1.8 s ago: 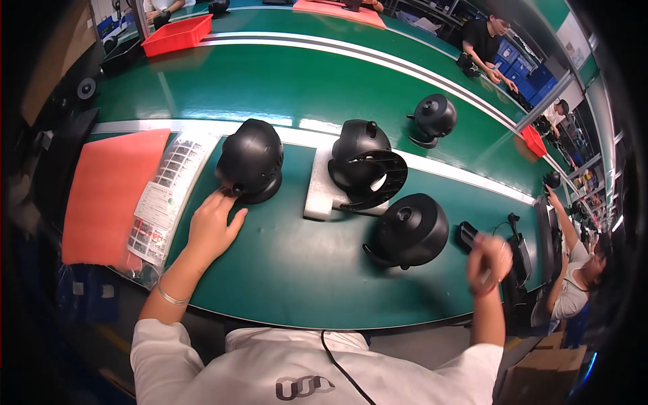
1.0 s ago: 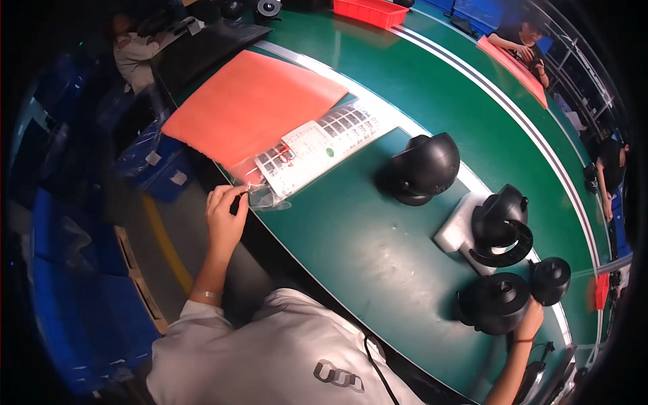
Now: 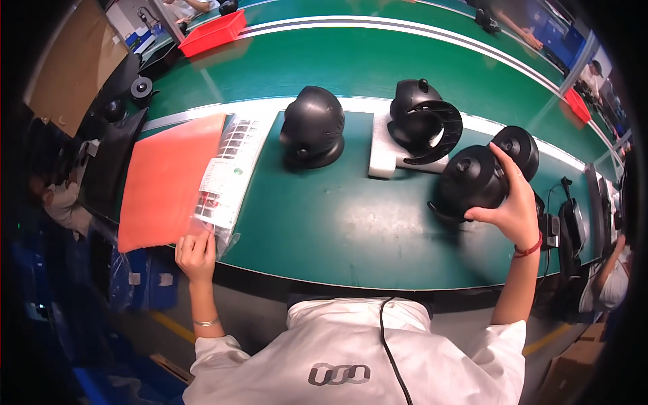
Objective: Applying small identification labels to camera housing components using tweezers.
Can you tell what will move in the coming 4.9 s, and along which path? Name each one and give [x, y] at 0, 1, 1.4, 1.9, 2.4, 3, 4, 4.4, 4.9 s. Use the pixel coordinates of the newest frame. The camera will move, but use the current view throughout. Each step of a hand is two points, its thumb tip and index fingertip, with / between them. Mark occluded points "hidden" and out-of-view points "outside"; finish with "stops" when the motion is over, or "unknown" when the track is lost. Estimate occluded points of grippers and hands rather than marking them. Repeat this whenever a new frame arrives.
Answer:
black camera housing: [470, 182] [287, 192] stops
sheet of printed labels: [208, 208] [204, 230] [174, 288] [255, 320] [424, 210] [385, 241] [422, 244] [416, 242] [413, 235]
black tweezers: hidden [368, 242] [360, 267] [394, 271] [424, 273] [442, 235] [484, 204] [483, 191] [486, 192]
left hand: [208, 233]/[205, 231] [190, 271]/[188, 268] [137, 338]/[137, 340] [238, 388]/[165, 404] [305, 329]/[281, 314] [188, 272]/[167, 268] [417, 208]/[420, 173] [408, 208]/[412, 196] [406, 200]/[408, 194]
right hand: [468, 215]/[495, 149] [347, 251]/[351, 198] [344, 267]/[343, 243] [297, 289]/[272, 288] [446, 233]/[423, 209] [409, 263]/[403, 227] [450, 208]/[449, 186] [444, 204]/[439, 191] [489, 165]/[475, 177]

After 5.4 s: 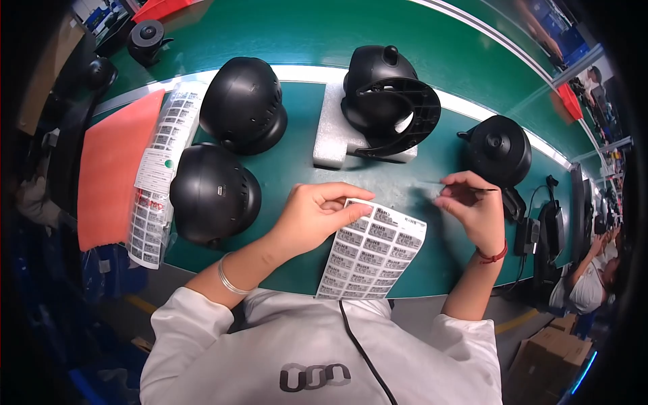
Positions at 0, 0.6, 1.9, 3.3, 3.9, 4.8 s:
sheet of printed labels: [370, 253] [372, 258] [355, 256] stops
black tweezers: [468, 189] [422, 223] [421, 255] [438, 185] [433, 169] [437, 187]
left hand: [367, 212]/[369, 197] [367, 224]/[369, 217] [363, 220]/[364, 207] [362, 227]/[362, 159] stops
right hand: [437, 197]/[445, 184] [396, 211]/[412, 195] [392, 250]/[403, 241] [427, 181]/[423, 176] [430, 175]/[430, 164] [433, 180]/[425, 179]

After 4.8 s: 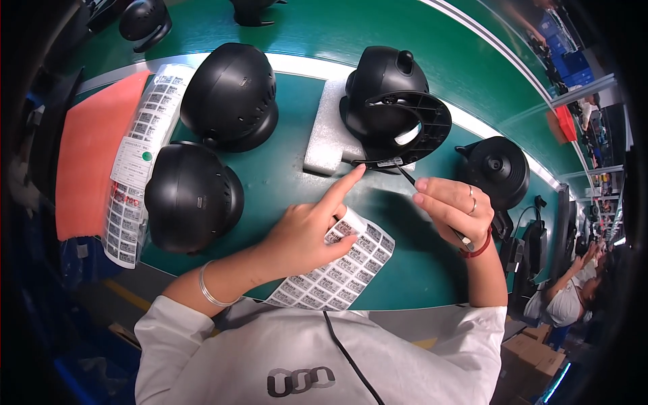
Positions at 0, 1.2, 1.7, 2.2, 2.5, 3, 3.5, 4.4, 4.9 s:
black camera housing: [393, 105] [393, 105] [392, 102] [447, 26] [440, 14] stops
black camera housing: [253, 11] [253, 11] [253, 11] [253, 11] outside [391, 58] [394, 108] stops
sheet of printed labels: [336, 267] [333, 265] [329, 261] [336, 263] [333, 264] [330, 265] [330, 268] [327, 258] [328, 259]
black tweezers: [433, 206] [420, 189] [431, 101] [423, 38] [367, 29] hidden hidden [454, 227] [428, 252]
left hand: [350, 240]/[357, 166] [350, 237]/[356, 163] [350, 215]/[340, 144] [356, 224]/[346, 148] [353, 222]/[343, 145] [349, 216]/[349, 166] [350, 214]/[346, 202] [347, 214]/[352, 199] [353, 222]/[355, 170]
right hand: [429, 197]/[422, 196] [412, 187]/[414, 178] [440, 130]/[440, 98] [433, 51]/[433, 49] [349, 42]/[365, 38] [418, 110]/[435, 107] [382, 208]/[396, 178] [428, 227]/[434, 198] [396, 249]/[401, 228]

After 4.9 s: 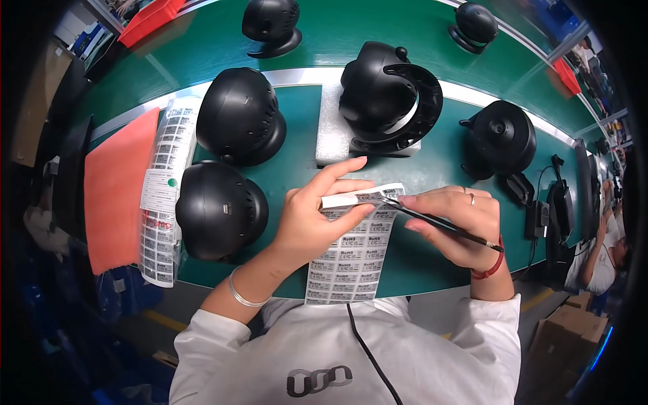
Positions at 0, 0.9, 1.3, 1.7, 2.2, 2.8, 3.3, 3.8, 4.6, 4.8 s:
black camera housing: [389, 98] [389, 98] [389, 98] [389, 98] [389, 98] [389, 98] [389, 98] [389, 98] [362, 23] [369, 7]
sheet of printed labels: [351, 248] [341, 245] [340, 244] [340, 246] [339, 246] [340, 243] [341, 244] [342, 244] [346, 249] [348, 248]
black tweezers: [442, 224] [431, 186] [428, 187] [435, 168] [433, 192] [428, 183] [429, 169] [417, 183] [396, 51] [355, 34]
left hand: [368, 209]/[362, 161] [352, 197]/[348, 135] [352, 196]/[347, 134] [351, 197]/[347, 135] [352, 196]/[347, 132] [349, 198]/[343, 137] unknown
right hand: [412, 227]/[411, 205] [419, 180]/[412, 171] [416, 180]/[408, 172] [419, 168]/[416, 155] [422, 180]/[413, 177] [415, 176]/[407, 173] [419, 169]/[412, 161] [400, 172]/[397, 161] [401, 52]/[398, 38] [378, 34]/[373, 32]

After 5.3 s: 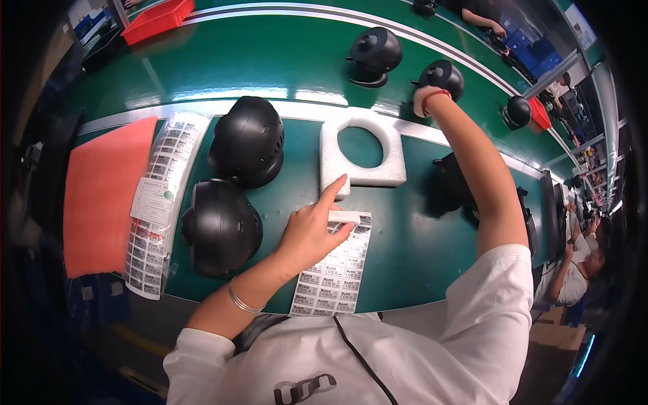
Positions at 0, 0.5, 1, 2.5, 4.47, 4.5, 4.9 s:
black camera housing: [439, 83] [433, 100] [371, 145] [375, 130] stops
black tweezers: [355, 86] [368, 103] [385, 129] [425, 239] [386, 213] stops
left hand: [350, 229]/[340, 174] [349, 225]/[351, 202] [352, 222]/[351, 213] [349, 220]/[343, 203] [344, 227]/[335, 162] stops
right hand: [426, 112]/[423, 111] [444, 96]/[449, 89] [390, 139]/[394, 116] [406, 249]/[410, 232] [384, 205]/[377, 189] [383, 205]/[377, 189] [376, 202]/[378, 192]

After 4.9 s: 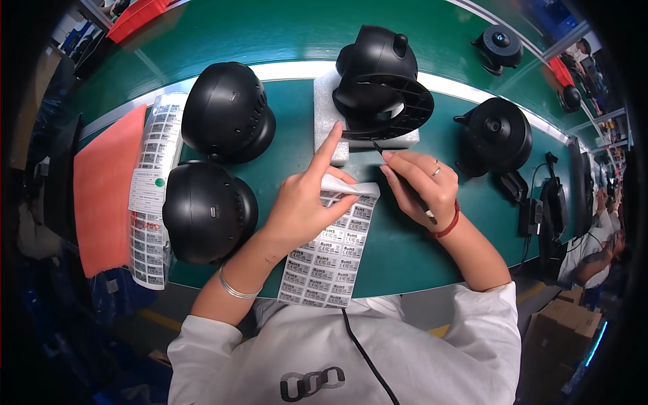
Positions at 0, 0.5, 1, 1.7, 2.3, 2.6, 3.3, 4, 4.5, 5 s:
black camera housing: [494, 136] [494, 136] [494, 136] [494, 136] [494, 134] [487, 125] [390, 96] stops
black camera housing: [382, 83] [382, 83] [376, 80] [393, 6] [406, 17] stops
sheet of printed labels: [327, 249] [327, 252] [328, 255] [332, 257] [334, 260] [334, 261] [345, 255] [373, 249] [366, 248] [354, 246]
black tweezers: [404, 182] [394, 184] [421, 81] [367, 34] [470, 181] [495, 159] [435, 232] [440, 216] [447, 215] [464, 185]
left hand: [352, 199]/[336, 124] [356, 201]/[338, 123] [358, 203]/[335, 132] [362, 203]/[343, 130] [362, 213]/[351, 145] [369, 217]/[354, 142] [364, 210]/[350, 211] [349, 199]/[347, 192] [353, 206]/[355, 189] [350, 193]/[353, 183]
right hand: [390, 168]/[391, 157] [383, 170]/[383, 161] [410, 105]/[418, 88] [382, 35]/[383, 38] [483, 191]/[478, 162] [491, 154]/[497, 146] [386, 226]/[397, 190] [396, 208]/[400, 204] [402, 201]/[405, 201] [462, 155]/[444, 160]

